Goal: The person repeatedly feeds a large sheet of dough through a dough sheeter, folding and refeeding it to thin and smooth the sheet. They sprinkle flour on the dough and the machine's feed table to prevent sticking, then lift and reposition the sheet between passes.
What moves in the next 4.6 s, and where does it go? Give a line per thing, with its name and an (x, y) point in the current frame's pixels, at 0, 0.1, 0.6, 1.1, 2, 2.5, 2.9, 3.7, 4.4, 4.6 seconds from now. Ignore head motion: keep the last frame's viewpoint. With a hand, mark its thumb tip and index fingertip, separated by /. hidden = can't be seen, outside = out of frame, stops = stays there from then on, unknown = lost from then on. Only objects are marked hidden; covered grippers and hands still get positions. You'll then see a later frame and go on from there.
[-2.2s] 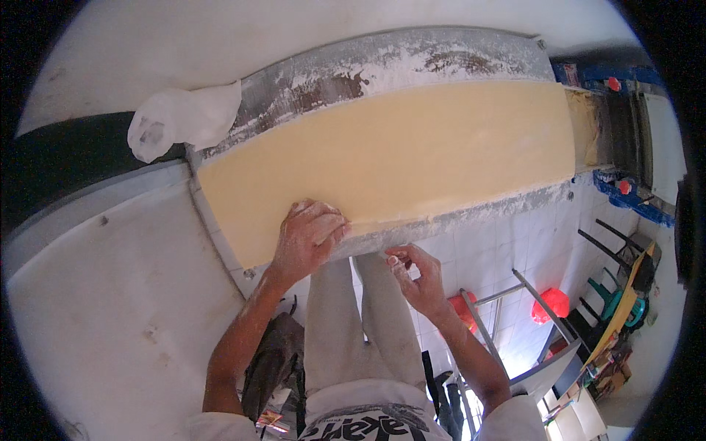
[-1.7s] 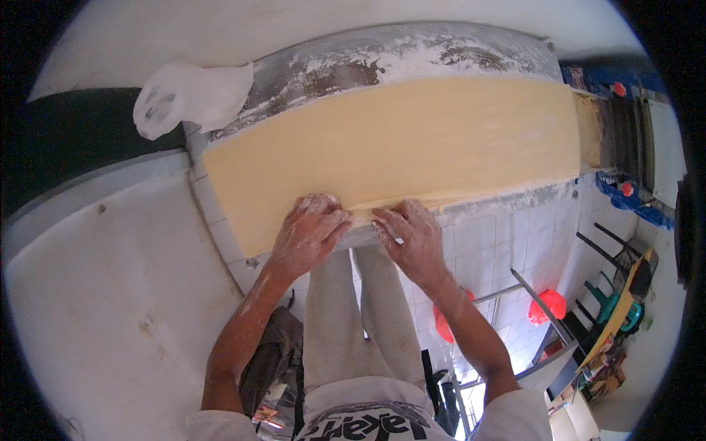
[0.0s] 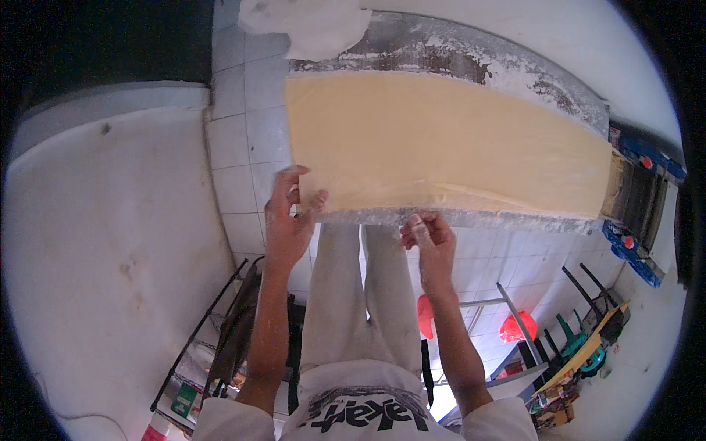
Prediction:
long pale yellow dough sheet: (447, 143) (447, 143) (445, 137) (447, 144) (450, 142) (449, 142) (447, 137) (454, 129) (446, 138) (446, 139)
left hand: (317, 189)/(314, 187) (327, 199)/(324, 183) (319, 194)/(313, 167) (308, 204)/(307, 187) (297, 109)/(280, 109) (294, 119)/(279, 121) (465, 209)/(469, 198) (464, 200)/(465, 193) (315, 170)/(305, 158) (371, 196)/(368, 183)
right hand: (419, 216)/(414, 219) (390, 228)/(382, 225) (443, 166)/(416, 151) (458, 183)/(448, 178) (480, 105)/(485, 92) (482, 96)/(482, 80) (533, 194)/(533, 190) (510, 218)/(504, 215) (448, 205)/(456, 196) (447, 199)/(451, 189)

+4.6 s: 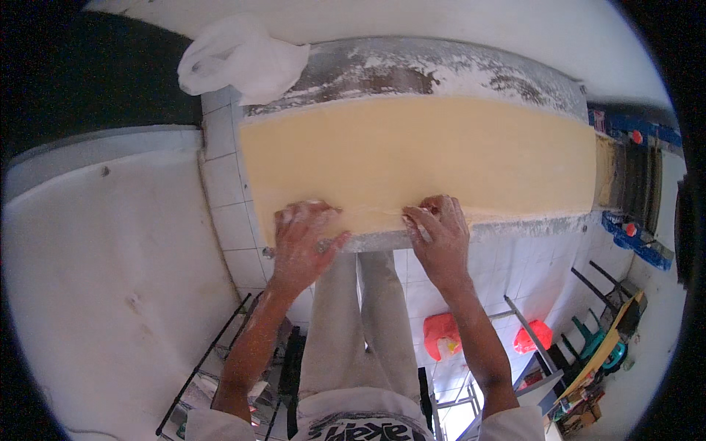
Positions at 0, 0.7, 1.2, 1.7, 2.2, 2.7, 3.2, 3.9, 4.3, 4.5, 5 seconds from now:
long pale yellow dough sheet: (425, 160) (430, 171) (435, 174) (450, 176) (451, 175) (435, 168) (435, 168) (435, 168) (435, 168) (435, 168) (421, 169)
left hand: (334, 228)/(329, 215) (302, 213)/(293, 205) (273, 186)/(258, 196) (288, 221)/(282, 208) (278, 214)/(275, 196) (277, 169)/(254, 132) (334, 182)/(314, 138) (423, 216)/(416, 168) (401, 258)/(409, 220) (417, 227)/(420, 186) (445, 222)/(440, 210)
right hand: (410, 222)/(412, 211) (416, 215)/(419, 205) (330, 125)/(329, 110) (329, 128)/(337, 116) (339, 119)/(351, 99) (446, 148)/(476, 120) unknown

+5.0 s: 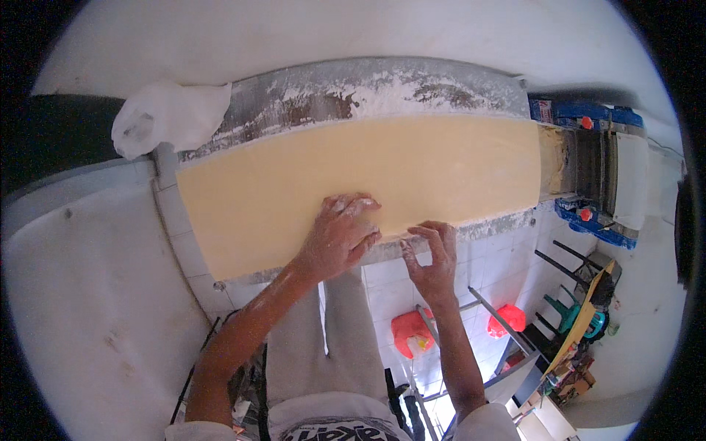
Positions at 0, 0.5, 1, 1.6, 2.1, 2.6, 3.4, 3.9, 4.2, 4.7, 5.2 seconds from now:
long pale yellow dough sheet: (362, 182) (362, 180) (361, 179) (371, 179) (379, 177) (379, 177) (389, 171) (391, 169) (388, 167) (382, 171) (378, 176)
left hand: (378, 240)/(373, 228) (376, 232)/(373, 227) (388, 235)/(393, 216) (347, 261)/(353, 247) (333, 198)/(313, 157) (384, 238)/(382, 214) (403, 224)/(401, 214) (402, 231)/(404, 224) (408, 225)/(406, 217) (398, 212)/(400, 197) (388, 130)/(380, 120)
right hand: (407, 242)/(415, 229) (400, 236)/(402, 222) (403, 232)/(400, 221) (411, 235)/(411, 223) (425, 142)/(451, 112) (478, 182)/(490, 164) (426, 250)/(419, 246) (427, 244)/(422, 239) (427, 235)/(414, 230) (422, 203)/(422, 204) (409, 206)/(405, 212)

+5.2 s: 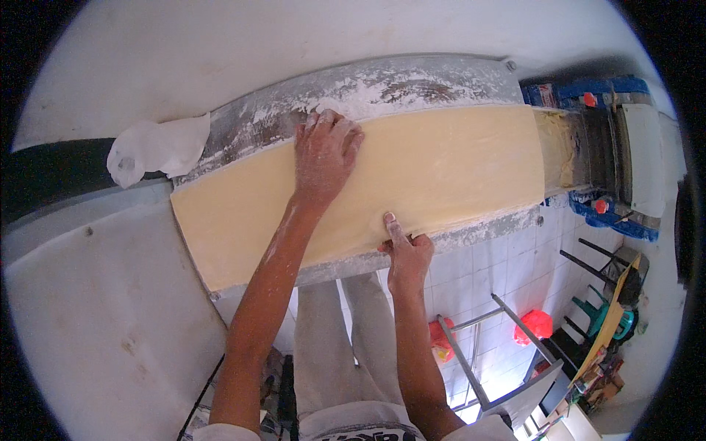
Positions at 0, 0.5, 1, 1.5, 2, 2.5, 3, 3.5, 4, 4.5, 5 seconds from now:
long pale yellow dough sheet: (364, 185) (367, 186) (367, 184) (358, 192) (352, 192) (359, 190) (358, 189) (350, 198) (337, 205) (328, 206) (324, 205)
left hand: (360, 137)/(353, 128) (362, 142)/(353, 139) (356, 139)/(341, 136) (354, 138)/(335, 137) (306, 158)/(284, 134) (195, 219)/(166, 205) (251, 218)/(228, 192) (205, 220)/(187, 192) (192, 201)/(192, 193) (195, 194)/(195, 185) (187, 193)/(186, 185)
right hand: (391, 213)/(389, 220) (392, 236)/(386, 241) (435, 141)/(437, 120) (414, 138)/(419, 127) (421, 127)/(424, 98) (444, 226)/(445, 237) (408, 229)/(412, 238) (418, 238)/(427, 229) (260, 291)/(267, 293) (252, 280)/(257, 287) (251, 283)/(254, 291)

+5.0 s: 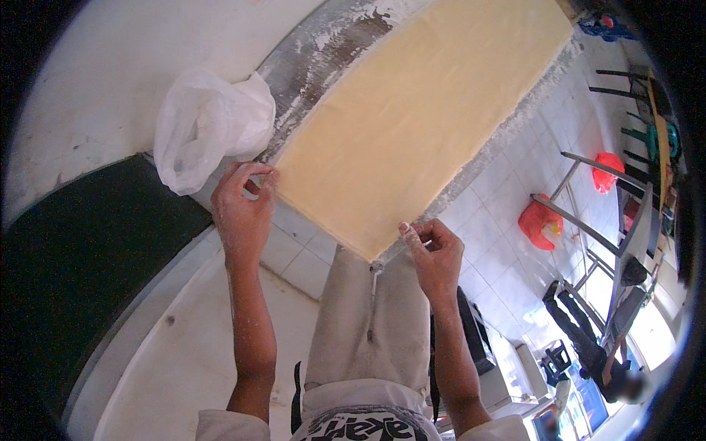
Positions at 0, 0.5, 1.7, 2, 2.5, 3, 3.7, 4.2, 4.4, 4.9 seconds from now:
long pale yellow dough sheet: (425, 108) (430, 109) (427, 117) (427, 110) (431, 111) (433, 108) (432, 113) (448, 77) stops
left hand: (275, 174)/(267, 169) (286, 169)/(281, 164) (284, 182)/(269, 184) (285, 178)/(272, 181) (311, 189)/(305, 177) (314, 204)/(311, 192) (282, 185)/(270, 182) (405, 177)/(376, 127) (363, 194)/(325, 152) (418, 180)/(394, 159)
right hand: (405, 228)/(410, 236) (407, 225)/(410, 233) (370, 282)/(371, 248) (372, 277)/(373, 241) (389, 268)/(385, 237) (381, 274)/(379, 242) (380, 270)/(379, 245) (398, 268)/(398, 252) (270, 236)/(246, 213) (234, 128)/(227, 125)

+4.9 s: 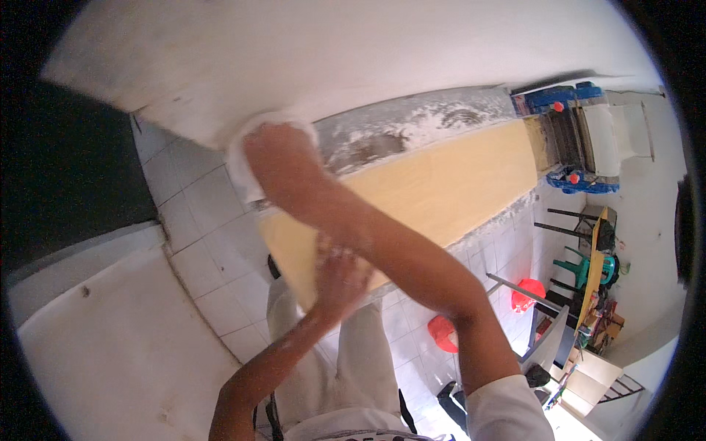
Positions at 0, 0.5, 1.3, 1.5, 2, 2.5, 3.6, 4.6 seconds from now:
left hand: (370, 268)/(357, 246) (345, 248)/(328, 218) (347, 241)/(317, 216) (342, 242)/(312, 217) (289, 275)/(258, 256) (299, 261)/(270, 238) (250, 305)/(226, 279) (347, 236)/(324, 201)
right hand: (267, 165)/(263, 159) (252, 143)/(250, 136) (501, 158)/(523, 146) (443, 176)/(464, 143) (438, 162)/(463, 138) (483, 168)/(504, 150) (318, 254)/(328, 210) (400, 251)/(387, 246)

